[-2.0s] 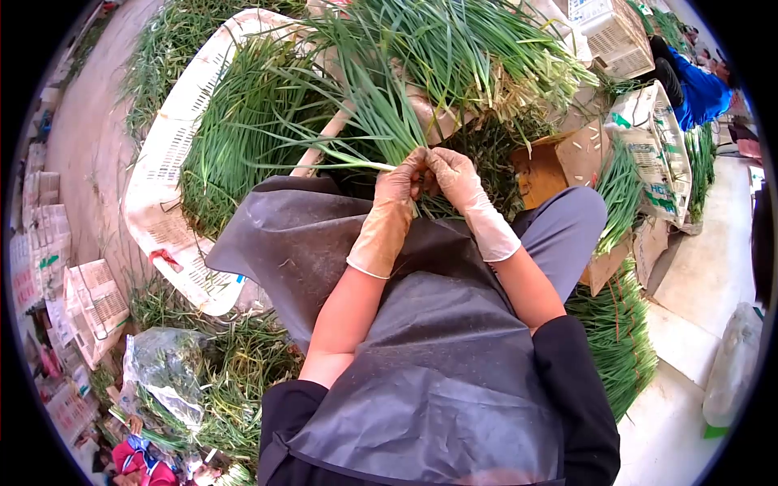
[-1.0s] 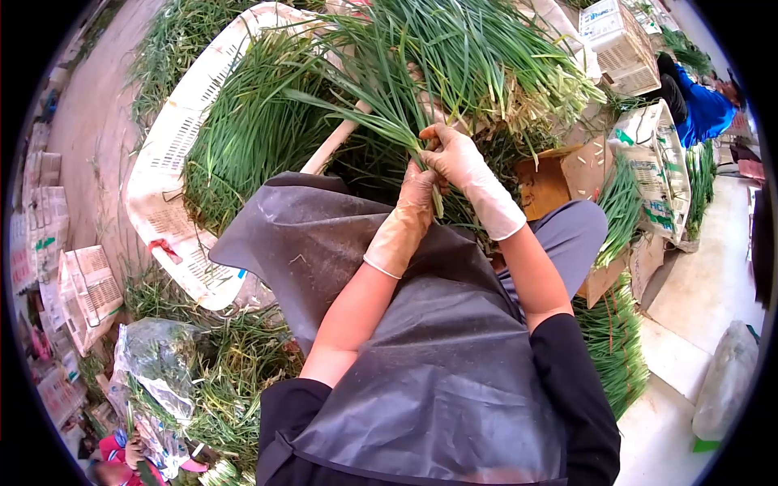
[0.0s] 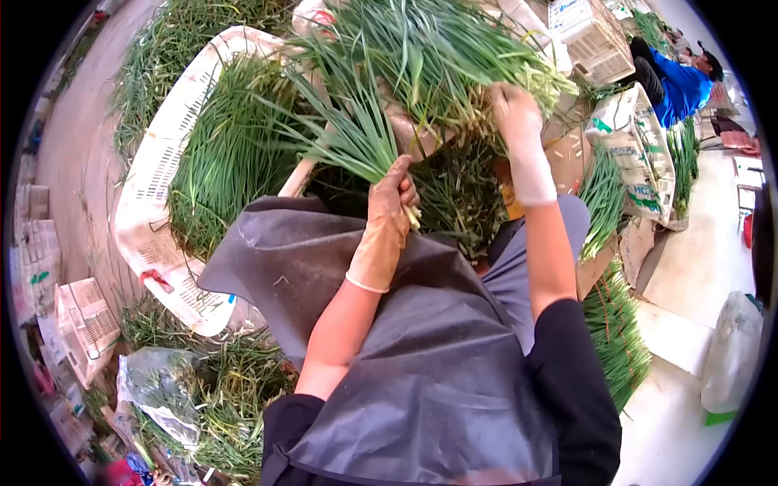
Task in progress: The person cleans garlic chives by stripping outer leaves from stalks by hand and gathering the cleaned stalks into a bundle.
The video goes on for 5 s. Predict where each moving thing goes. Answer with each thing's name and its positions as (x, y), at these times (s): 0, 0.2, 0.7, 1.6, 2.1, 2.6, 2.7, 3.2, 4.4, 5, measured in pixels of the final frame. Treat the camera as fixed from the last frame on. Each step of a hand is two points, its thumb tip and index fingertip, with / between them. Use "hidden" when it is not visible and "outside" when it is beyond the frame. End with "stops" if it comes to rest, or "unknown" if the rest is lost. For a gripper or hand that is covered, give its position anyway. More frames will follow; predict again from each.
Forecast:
bundle of garlic chives: (362, 140) (363, 145) (331, 145) (338, 139) (350, 142) (353, 126) (357, 131) (326, 170) (345, 158) (318, 157)
garlic chive stalk: (447, 58) (397, 112) hidden hidden hidden hidden hidden hidden hidden hidden
garlic chive stalk: hidden hidden hidden hidden hidden hidden hidden hidden (378, 135) (362, 150)
left hand: (402, 155)/(408, 156) (408, 159)/(413, 157) (373, 155)/(378, 148) (389, 171)/(389, 175) (397, 184)/(394, 185) (399, 176)/(372, 166) (409, 173)/(395, 167) (364, 191)/(376, 194) (399, 171)/(392, 170) (372, 165)/(363, 165)
right hand: (493, 85)/(496, 90) (443, 154)/(437, 161) (421, 141)/(428, 137) (438, 188)/(434, 196) (407, 186)/(408, 191) (496, 123)/(494, 123) (454, 158)/(456, 151) (411, 227)/(403, 200) (425, 168)/(420, 174) (412, 182)/(408, 176)

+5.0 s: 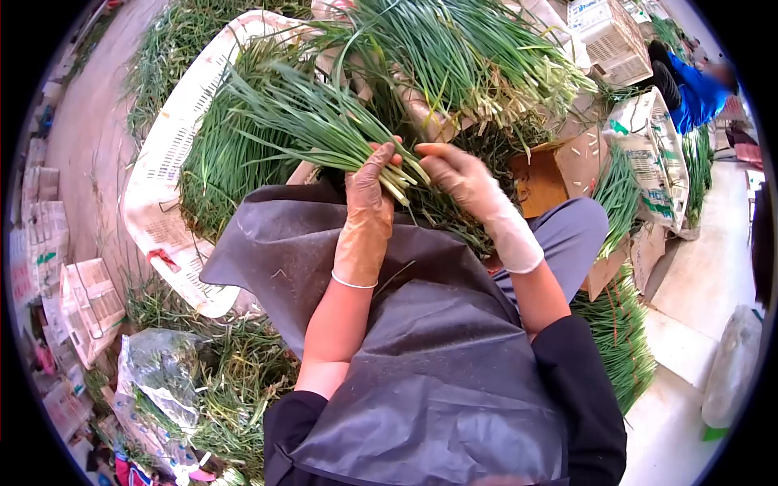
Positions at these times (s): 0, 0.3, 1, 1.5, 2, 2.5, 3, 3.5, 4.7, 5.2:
bundle of garlic chives: (334, 136) (326, 141) (342, 141) (368, 141) (357, 135) (344, 139) (354, 142) (339, 140) (361, 145) (364, 145)
garlic chive stalk: hidden hidden (412, 124) (390, 134) hidden hidden hidden hidden hidden hidden
garlic chive stalk: hidden hidden hidden hidden hidden (462, 59) (394, 131) (379, 136) hidden hidden
left hand: (389, 147)/(380, 146) (376, 147)/(369, 147) (400, 156)/(385, 154) (414, 160)/(409, 164) (400, 154)/(402, 159) (386, 147)/(387, 149) (403, 158)/(392, 151) (390, 152)/(373, 146) (403, 162)/(398, 167) (405, 160)/(405, 167)
right hand: (429, 165)/(425, 160) (431, 174)/(429, 194) (448, 152)/(445, 160) (422, 174)/(424, 181) (477, 110)/(491, 102) (507, 94)/(504, 98) (435, 202)/(445, 199) (442, 184)/(449, 189) (408, 193)/(415, 199) (426, 171)/(423, 177)

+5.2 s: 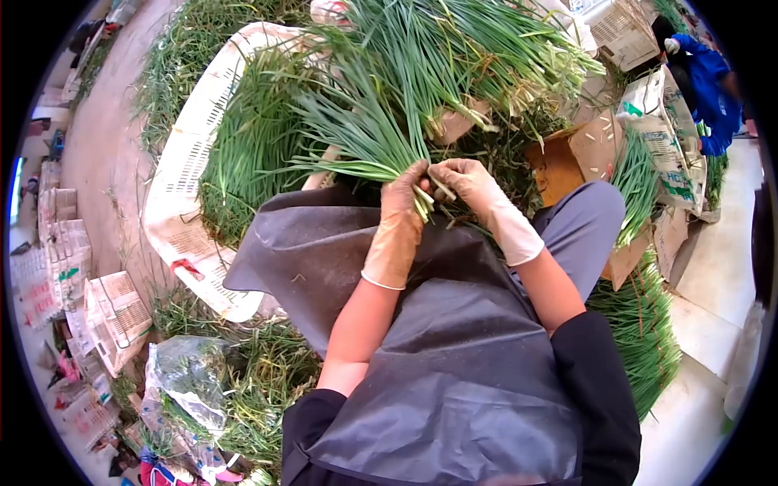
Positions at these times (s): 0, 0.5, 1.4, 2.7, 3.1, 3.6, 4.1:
bundle of garlic chives: (374, 146) (375, 144) (333, 141) (359, 149) (360, 146) (337, 142) (373, 145)
garlic chive stalk: hidden hidden (419, 74) (394, 130) (399, 142) hidden hidden
garlic chive stalk: hidden hidden hidden hidden hidden (416, 72) (399, 129)
left hand: (416, 158)/(416, 165) (417, 167)/(420, 171) (391, 149)/(386, 142) (411, 154)/(412, 154) (401, 156)/(404, 161) (382, 149)/(383, 146) (418, 159)/(413, 152)
right hand: (438, 167)/(435, 174) (427, 174)/(430, 168) (439, 120)/(450, 112) (446, 166)/(443, 165) (442, 180)/(444, 175) (433, 121)/(445, 119) (430, 180)/(431, 178)

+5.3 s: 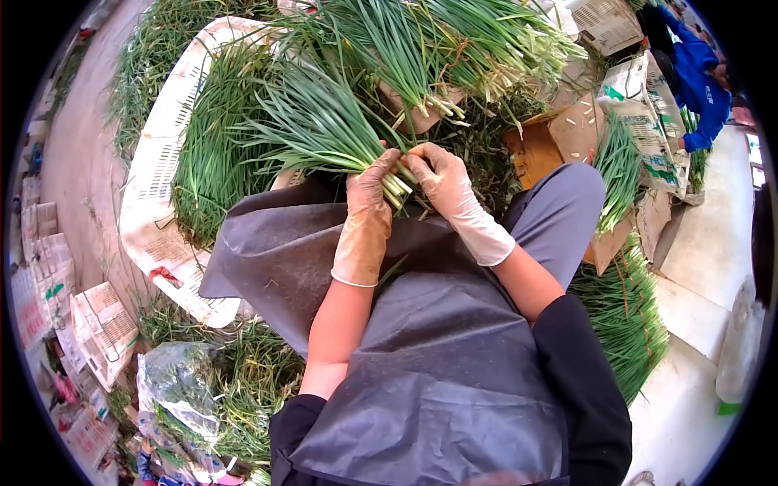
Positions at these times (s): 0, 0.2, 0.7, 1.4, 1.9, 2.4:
bundle of garlic chives: (340, 136) (309, 133) (334, 142) (344, 135) (343, 136) (314, 129)
left hand: (390, 151)/(381, 144) (363, 144)/(350, 132) (388, 147)/(382, 144) (391, 152)/(388, 151) (397, 156)/(392, 148) (379, 148)/(370, 134)
right hand: (414, 160)/(414, 161) (440, 159)/(451, 155) (407, 168)/(406, 167) (413, 165)/(413, 149) (414, 160)/(418, 163) (442, 103)/(450, 96)

